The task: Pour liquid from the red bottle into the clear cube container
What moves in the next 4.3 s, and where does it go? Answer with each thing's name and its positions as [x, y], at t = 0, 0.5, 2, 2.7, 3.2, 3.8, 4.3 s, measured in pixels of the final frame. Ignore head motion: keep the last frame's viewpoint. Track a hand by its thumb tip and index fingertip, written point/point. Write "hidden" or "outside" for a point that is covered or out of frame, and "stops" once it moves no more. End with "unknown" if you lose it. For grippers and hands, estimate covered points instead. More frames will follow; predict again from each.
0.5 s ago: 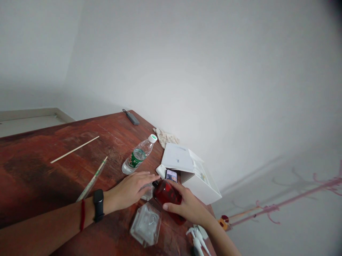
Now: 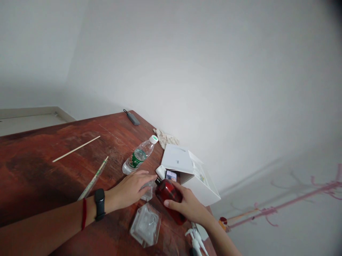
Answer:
right hand: [163, 204]/[163, 184] [164, 201]/[164, 182] [162, 199]/[163, 190] stops

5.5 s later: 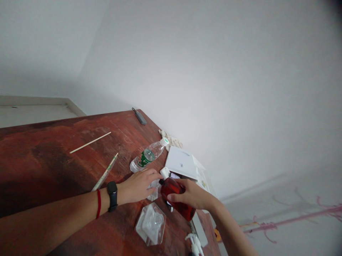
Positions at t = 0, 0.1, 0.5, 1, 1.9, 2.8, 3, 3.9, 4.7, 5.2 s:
dark red bottle: [178, 197] hidden hidden hidden [178, 194] [178, 191] [179, 190] [178, 188] [178, 186] [178, 185]

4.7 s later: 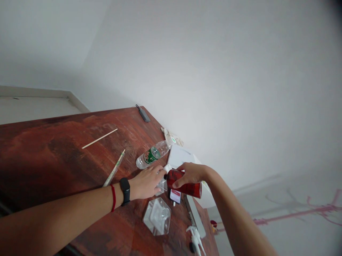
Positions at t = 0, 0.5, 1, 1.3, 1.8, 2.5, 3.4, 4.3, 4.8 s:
dark red bottle: [184, 183] [184, 183] [184, 181] [184, 181] [183, 184] [177, 191] [177, 195] stops
clear cube container: [160, 186] [160, 186] [160, 185] [160, 186] [160, 185] [161, 183] [155, 179] stops
left hand: [158, 190]/[166, 176] [160, 191]/[166, 177] [160, 190]/[166, 177] [160, 189]/[166, 177] [159, 189]/[167, 175] [161, 184]/[163, 174] [154, 185]/[157, 170] stops
right hand: [173, 190]/[177, 182] [173, 190]/[178, 182] [173, 189]/[178, 182] [173, 189]/[178, 181] [174, 190]/[177, 184] [171, 197]/[177, 179] [170, 207]/[180, 184] [169, 204]/[178, 183] [174, 202]/[175, 187]

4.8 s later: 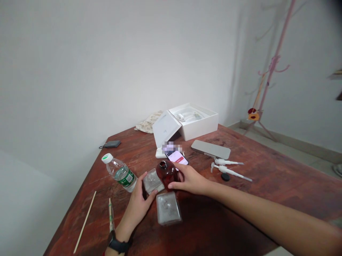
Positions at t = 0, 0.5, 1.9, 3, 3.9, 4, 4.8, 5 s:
right hand: [166, 188]/[163, 170] [166, 188]/[162, 168] [168, 185]/[164, 160] stops

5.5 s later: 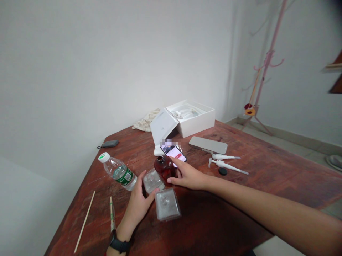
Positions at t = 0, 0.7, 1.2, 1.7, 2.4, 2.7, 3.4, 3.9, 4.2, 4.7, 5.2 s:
dark red bottle: [165, 170] [165, 170] [165, 169] [161, 167] [155, 166] [155, 166] [155, 166] [155, 166] [155, 166] [156, 170] [158, 169]
clear cube container: [153, 182] [153, 182] [152, 182] [146, 181] [148, 195] [156, 199] [155, 197] [156, 189] [158, 188] [176, 155] [182, 147]
left hand: [155, 187]/[146, 171] [155, 187]/[146, 172] [155, 187]/[147, 173] [149, 185]/[139, 171] [151, 208]/[139, 180] [161, 209]/[150, 180] [133, 213]/[142, 178] [140, 189]/[154, 180] [147, 189]/[159, 190] [159, 177]/[146, 159] [170, 172]/[158, 158]
right hand: [167, 183]/[162, 159] [168, 183]/[165, 154] [167, 184]/[165, 155] [167, 181]/[165, 154] [174, 226]/[159, 176] [170, 232]/[158, 186] [167, 225]/[158, 183] [164, 216]/[158, 178] [167, 208]/[162, 175] [184, 163]/[179, 149] [188, 147]/[181, 142]

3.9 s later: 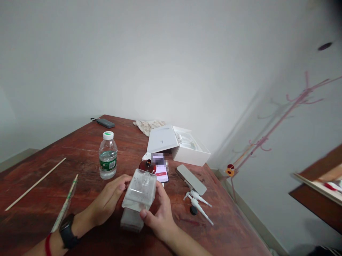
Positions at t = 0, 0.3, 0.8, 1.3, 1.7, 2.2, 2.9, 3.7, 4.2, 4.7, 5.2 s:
dark red bottle: [148, 169] [148, 169] [145, 174] [145, 173] [132, 169] [133, 170] [138, 172] [140, 176] stops
clear cube container: [140, 191] [141, 191] [169, 171] [177, 167] [167, 172] [163, 174] [161, 175] [164, 174] stops
left hand: [126, 182]/[138, 182] [130, 186]/[137, 193] [143, 181]/[141, 158] [154, 183]/[149, 163] [141, 185]/[137, 157] [140, 179]/[135, 161] [141, 181]/[139, 159] [142, 184]/[141, 163] stops
right hand: [139, 220]/[144, 182] [143, 214]/[149, 182] [174, 183]/[173, 168] [183, 171]/[177, 163] [177, 172]/[170, 168] [172, 173]/[164, 168] [168, 175]/[164, 164] [167, 176]/[168, 164] [166, 177]/[167, 162] [167, 177]/[167, 160] [167, 177]/[168, 158]

